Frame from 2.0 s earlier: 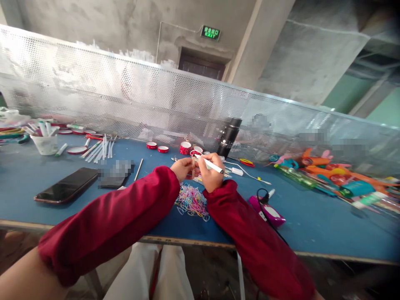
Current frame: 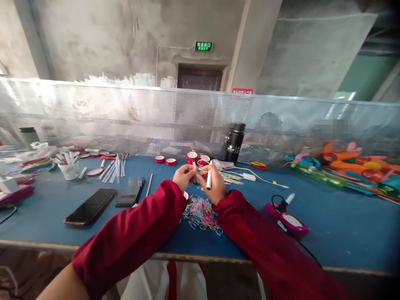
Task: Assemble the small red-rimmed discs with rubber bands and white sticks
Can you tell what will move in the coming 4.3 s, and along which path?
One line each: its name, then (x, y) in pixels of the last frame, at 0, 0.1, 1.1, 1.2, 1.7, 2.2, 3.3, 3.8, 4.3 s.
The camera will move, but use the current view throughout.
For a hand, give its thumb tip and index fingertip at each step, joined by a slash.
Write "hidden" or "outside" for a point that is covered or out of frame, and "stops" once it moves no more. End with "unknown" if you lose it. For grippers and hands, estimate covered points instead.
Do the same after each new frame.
white marker pen: (209, 178) (209, 178) (208, 177) (207, 178) (208, 176) (209, 176) (217, 174) stops
small flat wooden stick: (194, 167) (194, 167) (193, 166) (192, 168) (192, 165) (194, 168) (197, 174) (198, 175) (200, 177)
left hand: (201, 168)/(197, 170) (200, 168)/(196, 169) (200, 165)/(195, 171) (200, 166)/(197, 171) (199, 167)/(198, 171) (200, 168)/(199, 174) (204, 178)/(203, 177) (202, 178)/(204, 178) (203, 178)/(205, 180)
right hand: (198, 175)/(203, 171) (197, 176)/(202, 171) (195, 178)/(200, 171) (194, 178)/(200, 171) (193, 178)/(200, 170) (195, 176)/(202, 170) (211, 171)/(208, 166) stops

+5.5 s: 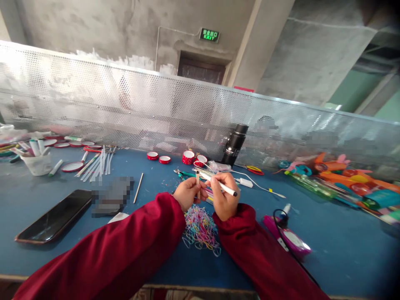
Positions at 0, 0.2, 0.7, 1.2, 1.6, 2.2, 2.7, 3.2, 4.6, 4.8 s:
left hand: (204, 185)/(204, 187) (203, 185)/(204, 187) (203, 184)/(204, 186) (202, 176)/(204, 185) (206, 186)/(205, 189) (206, 185)/(202, 189) (200, 184)/(199, 185) (205, 187)/(201, 186) (204, 187)/(201, 187) (201, 187)/(201, 187)
right hand: (213, 178)/(212, 181) (212, 179)/(211, 181) (216, 175)/(214, 172) (204, 180)/(210, 173) (203, 177)/(212, 173) (203, 179)/(210, 174) (225, 176)/(212, 170) (208, 180)/(209, 180) (210, 179)/(210, 180) (212, 179)/(211, 180)

